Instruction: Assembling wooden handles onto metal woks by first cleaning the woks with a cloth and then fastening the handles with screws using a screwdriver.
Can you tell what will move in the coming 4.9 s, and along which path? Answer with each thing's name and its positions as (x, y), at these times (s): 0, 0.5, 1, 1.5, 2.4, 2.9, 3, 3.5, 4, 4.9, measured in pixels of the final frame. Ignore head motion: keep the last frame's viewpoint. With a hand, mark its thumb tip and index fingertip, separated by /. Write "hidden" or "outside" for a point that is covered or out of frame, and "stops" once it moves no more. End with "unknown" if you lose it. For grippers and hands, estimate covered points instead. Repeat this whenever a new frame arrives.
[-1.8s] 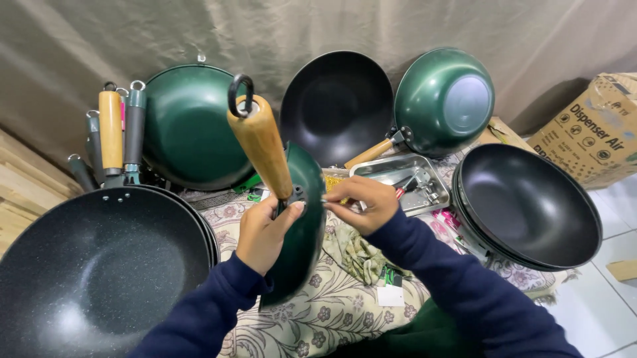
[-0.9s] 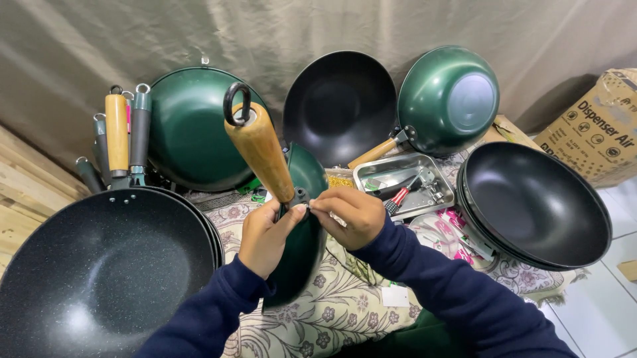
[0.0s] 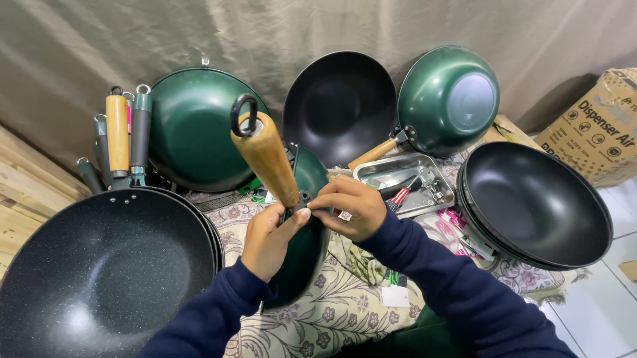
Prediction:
wooden handle with black loop: (268, 161) (273, 163) (271, 162) (274, 161) (280, 162) (269, 157) (267, 157) (273, 158) (277, 157) (281, 159)

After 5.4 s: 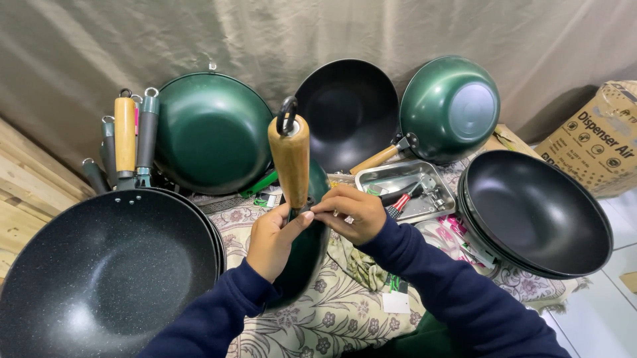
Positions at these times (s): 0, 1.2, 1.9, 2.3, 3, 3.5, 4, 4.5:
wooden handle with black loop: (291, 162) (304, 163) (307, 162) (326, 166) (446, 251) (439, 250) (423, 247) (409, 232)
left hand: (314, 213)/(310, 227) (316, 212)/(308, 231) (316, 210)/(309, 229) (321, 214)/(314, 231) (371, 263)/(360, 263) (373, 263)/(360, 260) (371, 258)/(361, 256) (379, 258)/(362, 250)
right hand: (316, 210)/(315, 208) (315, 214)/(317, 208) (316, 211)/(314, 208) (323, 215)/(326, 214) (362, 210)/(352, 199) (390, 214)/(373, 206) (450, 257)/(427, 236) (420, 243)/(408, 226)

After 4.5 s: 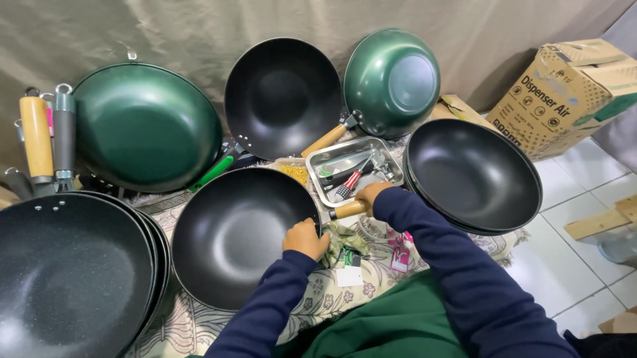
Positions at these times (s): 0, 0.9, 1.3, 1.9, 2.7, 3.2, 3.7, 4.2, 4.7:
wooden handle with black loop: (356, 207) (360, 193) (360, 193) (360, 193) (365, 190) stops
left hand: (325, 236)/(310, 231) (372, 232)/(371, 222) (375, 226)/(369, 228) (343, 219)/(342, 213) (309, 212)/(308, 211) stops
right hand: (369, 216)/(358, 201) (382, 221)/(377, 217) (378, 216)/(379, 216) (361, 210)/(365, 205) (324, 204)/(325, 194) (326, 221)/(320, 205) (325, 221)/(318, 206) (322, 217)/(321, 206) (315, 210)/(322, 210)

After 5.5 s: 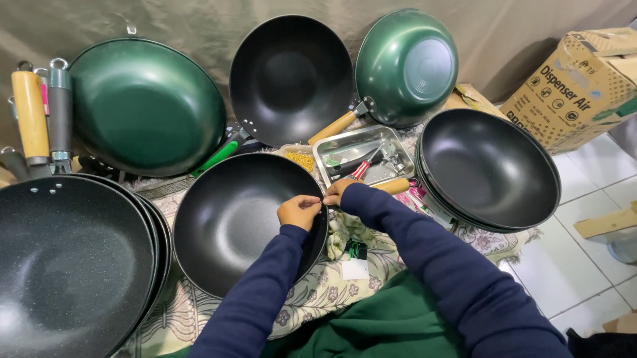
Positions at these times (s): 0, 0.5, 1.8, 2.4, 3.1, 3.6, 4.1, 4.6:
wooden handle with black loop: (384, 189) (384, 189) (379, 179) (385, 186) (401, 195) stops
left hand: (318, 208)/(317, 201) (317, 208)/(315, 198) (316, 208)/(316, 194) (319, 209)/(314, 199) (318, 208)/(322, 197) (318, 203)/(328, 195) (320, 208)/(319, 196) (320, 208)/(317, 194)
right hand: (324, 203)/(329, 204) (328, 202)/(327, 202) (342, 207)/(336, 196) (349, 215)/(342, 200) (351, 223)/(340, 201) (351, 222)/(335, 203) (338, 217)/(329, 202) (339, 217)/(330, 201)

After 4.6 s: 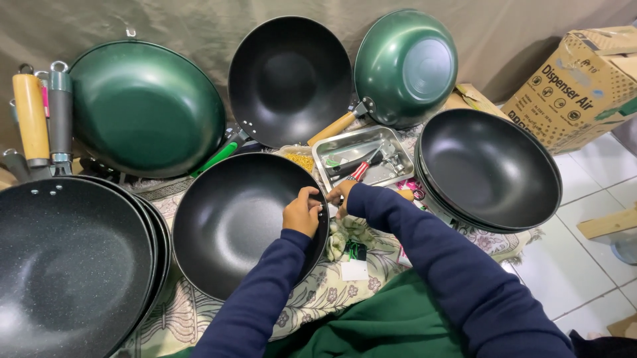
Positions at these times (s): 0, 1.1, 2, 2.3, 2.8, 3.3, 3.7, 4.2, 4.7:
green wok with black interior: (250, 226) (250, 227) (250, 228) (250, 228) (246, 224) (245, 216) (233, 227) (223, 223) (217, 222)
wooden handle with black loop: (403, 196) (400, 196) (390, 194) (387, 190) (359, 187) (320, 124) (135, 79) (103, 73) (83, 74)
small silver nut: hidden hidden hidden hidden hidden hidden (229, 173) (213, 165) (203, 163)
small silver screw: hidden hidden hidden hidden hidden hidden (222, 162) (206, 155) (196, 153)
left hand: (319, 209)/(316, 195) (319, 209)/(319, 200) (327, 221)/(322, 196) (330, 232)/(326, 189) (320, 223)/(314, 178) (279, 206)/(258, 155) (209, 203)/(170, 149) (191, 194)/(158, 143) (182, 193)/(149, 142)
right hand: (338, 218)/(329, 202) (334, 217)/(329, 206) (328, 206)/(326, 203) (329, 200)/(329, 199) (376, 139)/(368, 128) (407, 132)/(403, 125) (372, 197)/(369, 194) (379, 231)/(378, 224) (366, 209)/(364, 205)

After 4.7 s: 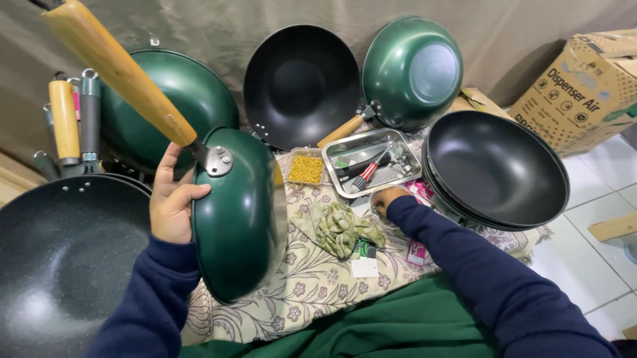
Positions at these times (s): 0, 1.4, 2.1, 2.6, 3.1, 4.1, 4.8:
wooden handle with black loop: (121, 76) (137, 72) (166, 69) (179, 70) (182, 70) (174, 68) (176, 68)
small silver nut: (226, 159) (229, 156) (241, 156) (247, 158) stops
small silver nut: hidden (272, 155) (229, 146) (234, 144) (235, 145) (238, 147) (232, 146)
left hand: (207, 187)/(177, 139) (209, 184)/(180, 140) (219, 181)/(190, 135) (225, 183)/(200, 138) (224, 184)/(201, 138) (223, 183)/(196, 137) (224, 183)/(201, 139)
right hand: (378, 209)/(375, 205) (279, 156)/(280, 148) (234, 145)/(235, 142) (238, 148)/(235, 135) (239, 150)/(238, 136) (243, 131)/(249, 139) (236, 143)/(234, 143)

